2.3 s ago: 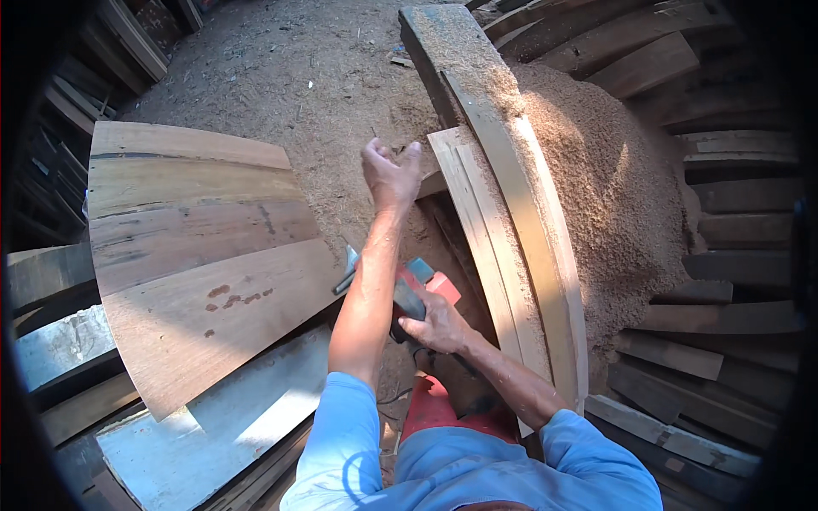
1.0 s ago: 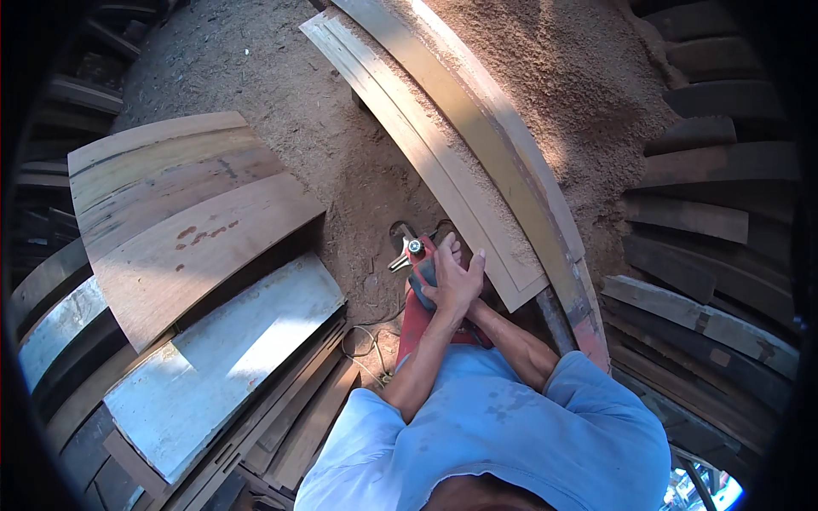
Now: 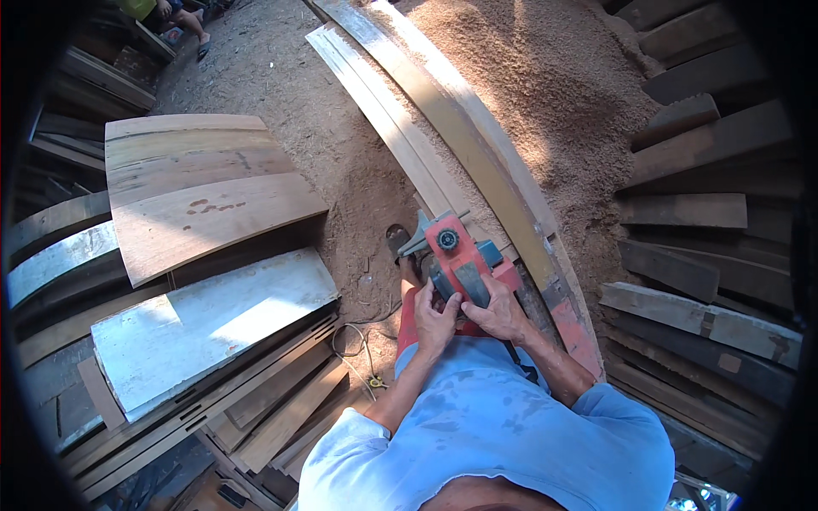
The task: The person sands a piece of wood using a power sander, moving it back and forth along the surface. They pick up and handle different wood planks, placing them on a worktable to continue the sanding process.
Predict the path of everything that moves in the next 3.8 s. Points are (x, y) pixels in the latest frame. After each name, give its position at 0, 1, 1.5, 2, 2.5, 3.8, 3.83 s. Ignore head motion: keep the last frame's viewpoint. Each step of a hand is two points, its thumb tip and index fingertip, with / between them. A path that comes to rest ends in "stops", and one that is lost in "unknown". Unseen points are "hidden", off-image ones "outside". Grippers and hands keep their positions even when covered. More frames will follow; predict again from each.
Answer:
red and teal electric planer: (463, 262) (391, 152) (351, 96) (316, 49) (321, 64) (336, 65) (342, 78)
left hand: (458, 294)/(434, 275) (390, 181)/(373, 170) (347, 125)/(343, 120) (312, 68)/(313, 73) (318, 92)/(311, 93) (327, 89)/(321, 88) (339, 102)/(329, 100)
right hand: (464, 304)/(470, 289) (387, 179)/(394, 167) (338, 113)/(353, 110) (302, 58)/(315, 59) (311, 80)/(315, 70) (319, 77)/(330, 74) (329, 88)/(340, 82)

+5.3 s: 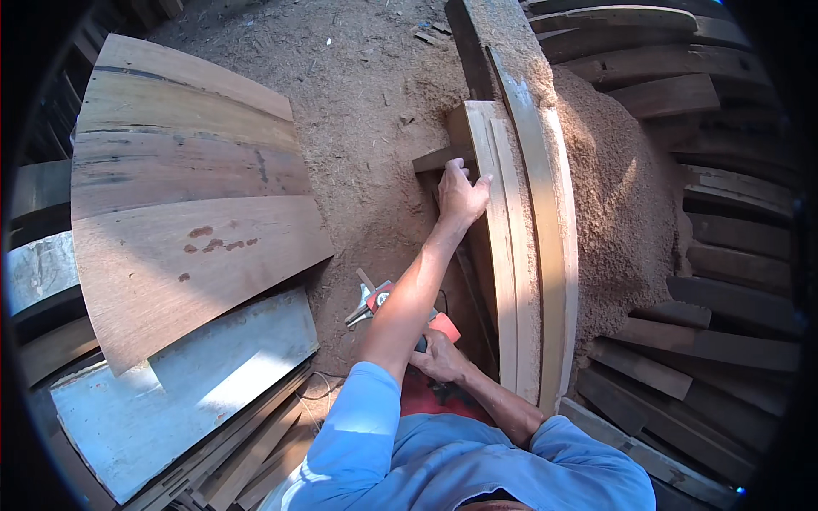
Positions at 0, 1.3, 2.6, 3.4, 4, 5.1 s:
red and teal electric planer: (415, 326) (495, 320) (451, 195) (445, 319) (455, 377) (490, 396)
left hand: (485, 174)/(457, 161) (480, 348)/(460, 320) (450, 73)/(403, 58) (480, 241)/(472, 243) (441, 393)/(419, 372) (474, 408)/(464, 388)
right hand: (403, 356)/(401, 327) (492, 362)/(499, 350) (438, 238)/(440, 217) (434, 342)/(435, 332) (458, 419)/(459, 399) (490, 432)/(496, 420)

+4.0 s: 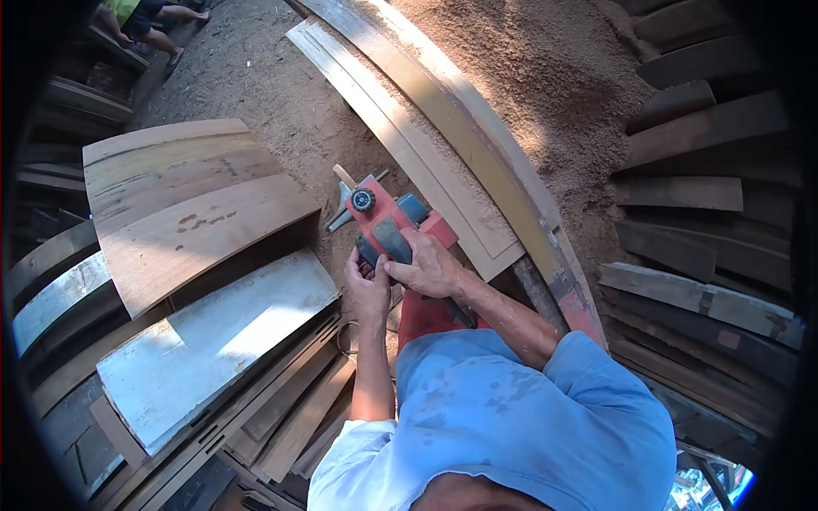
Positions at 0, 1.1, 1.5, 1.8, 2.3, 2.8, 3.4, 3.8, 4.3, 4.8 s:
red and teal electric planer: (382, 227) (451, 246) (417, 195) (391, 163) (348, 106) (305, 60) (283, 74) (358, 206) (428, 262) (453, 316)
left hand: (382, 254)/(362, 244) (448, 270)/(430, 253) (414, 221)/(397, 206) (391, 188)/(376, 175) (330, 129)/(340, 124) (280, 87)/(302, 88) (229, 52)/(223, 58) (354, 89)/(355, 94) (424, 189)/(423, 196) (494, 298)/(493, 302)
right hand: (391, 266)/(391, 248) (461, 286)/(469, 271) (423, 233)/(428, 218) (396, 196)/(402, 182) (346, 135)/(357, 124) (300, 76)/(305, 73) (286, 98)/(288, 84) (350, 230)/(357, 219) (414, 284)/(422, 271) (439, 320)/(452, 307)

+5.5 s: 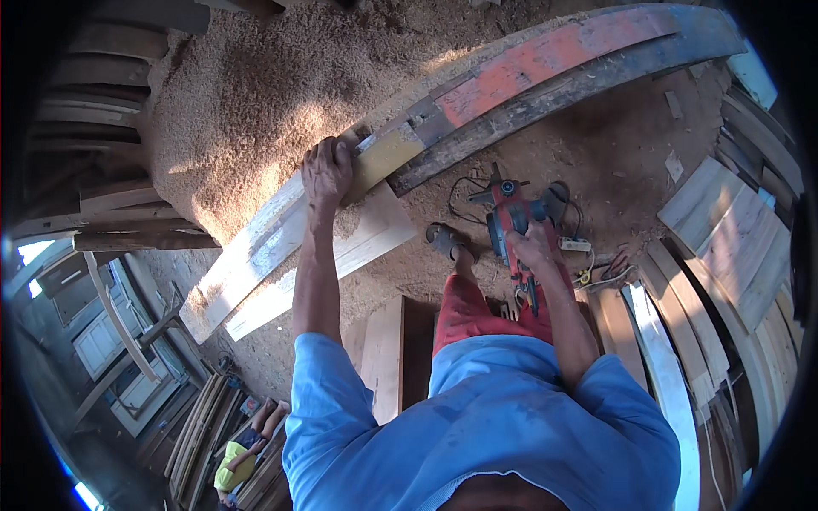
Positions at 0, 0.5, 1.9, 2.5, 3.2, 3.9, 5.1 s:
red and teal electric planer: (516, 224) (532, 204) (556, 200) (560, 197) (545, 193) (527, 200) (396, 304)
left hand: (338, 144)/(335, 141) (305, 144)/(301, 144) (284, 164)/(274, 149) (303, 179)/(286, 150) (300, 173)/(282, 154) (338, 138)/(313, 135) (398, 331)/(399, 331)
right hand: (507, 229)/(515, 222) (525, 212)/(532, 198) (548, 198)/(555, 194) (552, 194)/(553, 194) (537, 189)/(542, 187) (518, 211)/(524, 203) (418, 321)/(406, 296)

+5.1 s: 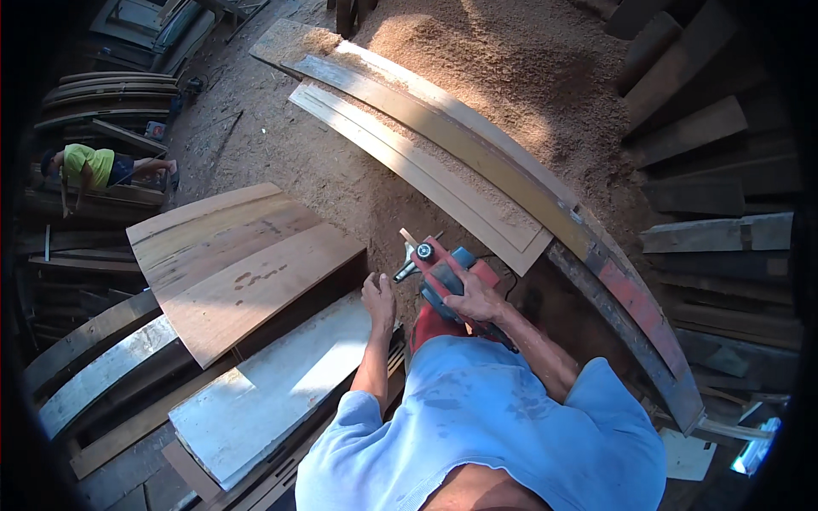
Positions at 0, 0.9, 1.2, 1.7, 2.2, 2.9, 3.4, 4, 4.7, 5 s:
red and teal electric planer: (444, 273) (503, 279) (507, 289) (528, 288) (521, 280) (501, 261) (486, 244) (465, 225) (438, 204) (426, 194)
left hand: (384, 275)/(375, 273) (496, 301)/(485, 292) (501, 310)/(489, 298) (525, 312)/(504, 299) (515, 299)/(501, 285) (496, 281)/(481, 268) (485, 265)/(469, 254) (464, 246)/(446, 236) (438, 224)/(424, 219) (425, 215)/(415, 211)
right hand: (448, 303)/(448, 278) (514, 317)/(511, 300) (519, 322)/(515, 303) (541, 324)/(538, 306) (532, 311)/(537, 296) (513, 294)/(517, 278) (498, 277)/(497, 260) (474, 256)/(475, 240) (446, 233)/(450, 218) (431, 221)/(435, 206)

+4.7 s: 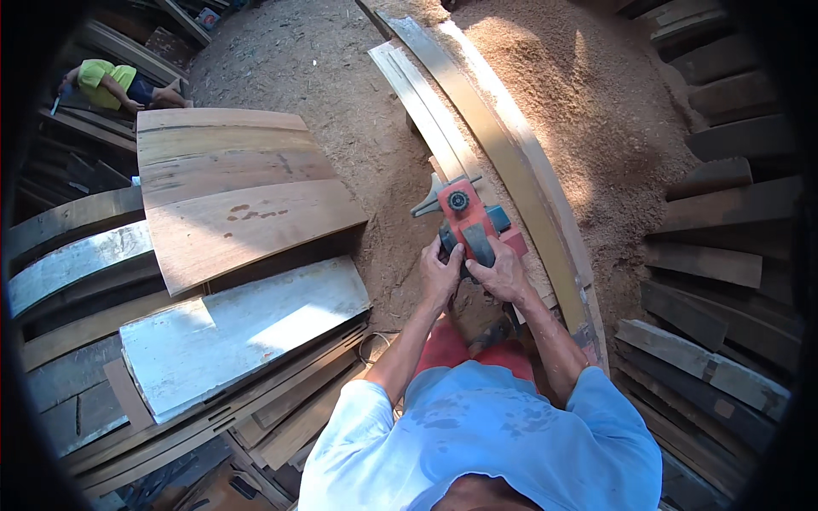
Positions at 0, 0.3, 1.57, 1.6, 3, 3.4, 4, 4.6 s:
red and teal electric planer: (470, 229) (463, 214) (409, 122) (407, 119) (387, 182) (450, 270) (499, 362) hidden
left hand: (461, 247)/(448, 234) (452, 231)/(441, 222) (399, 138)/(400, 138) (397, 135)/(399, 135) (388, 98)/(382, 104) (412, 132)/(415, 132) (406, 126)/(418, 137) (409, 145)/(405, 128)
right hand: (469, 263)/(477, 249) (460, 245)/(469, 231) (402, 143)/(414, 137) (401, 141)/(413, 136) (381, 202)/(390, 193) (443, 281)/(460, 272) (499, 363)/(500, 366) (494, 372)/(491, 377)

